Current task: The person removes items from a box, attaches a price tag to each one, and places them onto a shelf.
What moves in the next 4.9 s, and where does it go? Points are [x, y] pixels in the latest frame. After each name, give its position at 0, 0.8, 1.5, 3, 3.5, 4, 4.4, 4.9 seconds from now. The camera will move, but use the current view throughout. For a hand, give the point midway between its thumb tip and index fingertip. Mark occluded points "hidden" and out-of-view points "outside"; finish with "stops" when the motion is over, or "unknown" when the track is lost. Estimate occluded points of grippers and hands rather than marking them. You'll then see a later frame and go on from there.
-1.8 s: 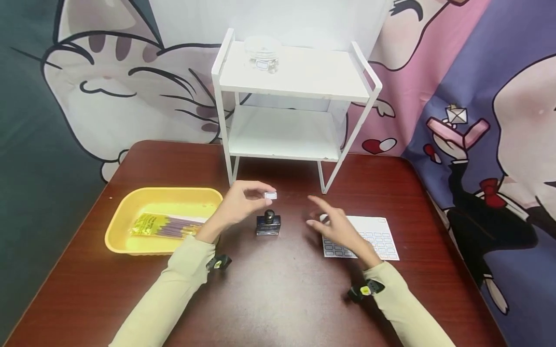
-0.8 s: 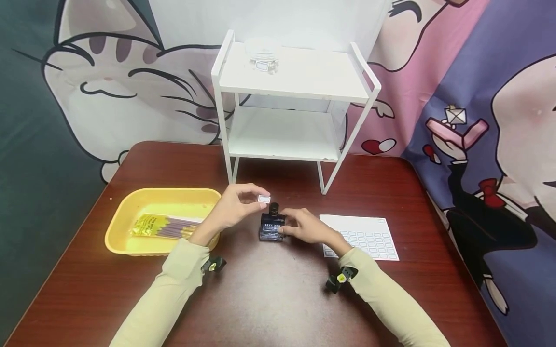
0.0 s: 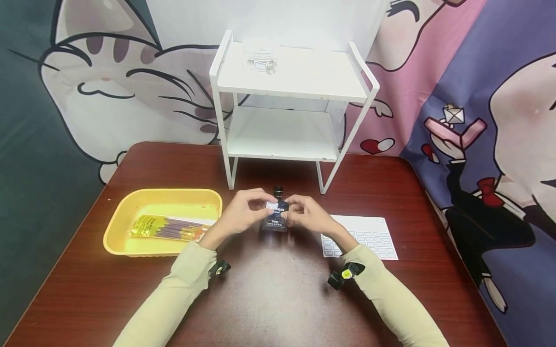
small white price tag: [272, 205] [273, 206] [275, 207] [280, 210] stops

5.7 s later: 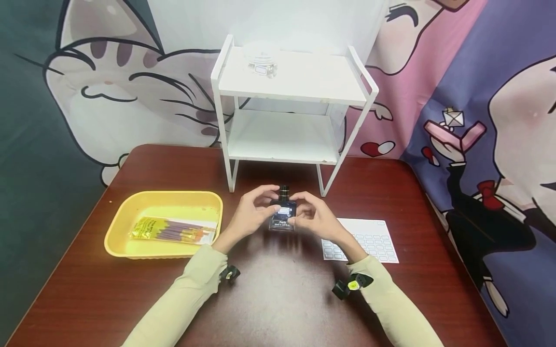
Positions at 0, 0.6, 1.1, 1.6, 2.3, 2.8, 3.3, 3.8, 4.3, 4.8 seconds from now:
blue perfume bottle: [283, 212] [284, 211] [297, 184] [313, 150] [328, 118] [331, 83] [322, 62] [313, 55] stops
small white price tag: [285, 211] [285, 209] [299, 183] [315, 149] [331, 116] [334, 81] [325, 59] [316, 53] [312, 53] [312, 53]
left hand: [278, 199] [270, 190] [251, 152] [220, 107] [219, 93] stops
right hand: [289, 212] [291, 210] [307, 184] [323, 150] [339, 116] [343, 81] [333, 56] [323, 50] [318, 49] [318, 49]

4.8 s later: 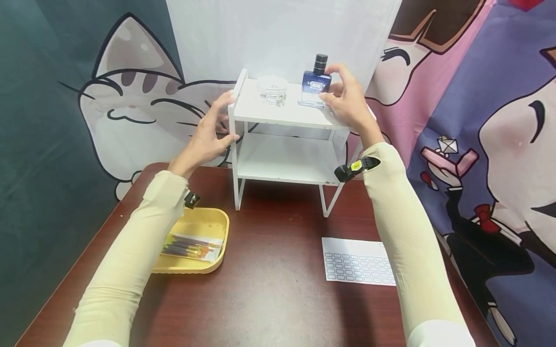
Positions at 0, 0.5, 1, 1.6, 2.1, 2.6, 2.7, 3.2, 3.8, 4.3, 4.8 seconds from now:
right hand: [321, 81] [322, 81] [324, 80] [327, 79] [340, 72] [348, 99] [344, 108] [290, 169] [202, 212] [177, 238] [177, 248]

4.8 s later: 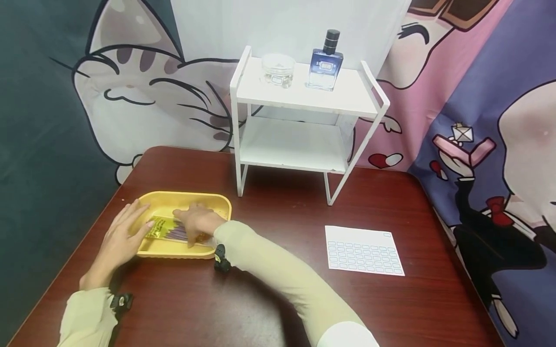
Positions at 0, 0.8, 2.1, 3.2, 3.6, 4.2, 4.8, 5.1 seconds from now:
pack of paintbrushes: [183, 230] [185, 230] [287, 236] [300, 238] stops
left hand: [147, 215] [147, 216] [146, 214] [149, 211] [174, 195] [310, 229] [348, 249] [347, 250]
right hand: [178, 235] [188, 231] [278, 231] [287, 224] [341, 216] [378, 239] stops

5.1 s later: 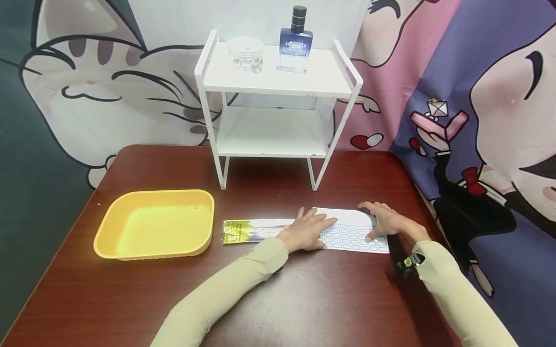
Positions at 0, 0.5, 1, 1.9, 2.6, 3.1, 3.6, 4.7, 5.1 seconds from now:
sheet of price labels: [350, 230] [350, 230] [354, 226] [335, 232] [318, 236] [317, 233] [313, 233] [312, 237] [322, 231]
small white price tag: hidden [376, 211] [377, 204] [350, 186] [330, 193] [328, 191] [324, 192] [319, 194] [318, 196]
left hand: [332, 234] [331, 235] [334, 230] [346, 192] [330, 196] [329, 193] [324, 197] [319, 195] [317, 195]
right hand: [362, 225] [373, 217] [384, 205] [361, 182] [340, 190] [338, 190] [334, 192] [334, 199] [346, 196]

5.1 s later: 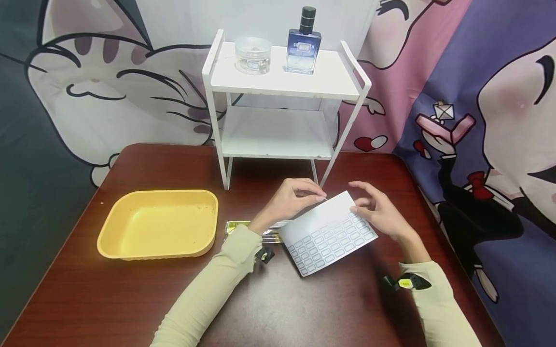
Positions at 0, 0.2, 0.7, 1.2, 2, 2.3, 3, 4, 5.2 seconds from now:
sheet of price labels: [327, 233] [339, 231] [355, 232] [361, 237] [367, 237] stops
small white price tag: [324, 199] [324, 200] [320, 198] [317, 196] [306, 198] [299, 198] [287, 208] [273, 225] [270, 226]
left hand: [323, 198] [323, 198] [317, 197] [313, 196] [306, 202] [300, 200] [287, 211] [272, 228] [268, 230]
right hand: [351, 198] [364, 199] [384, 208] [387, 221] [401, 223] [397, 215] [340, 208] [293, 231] [295, 229]

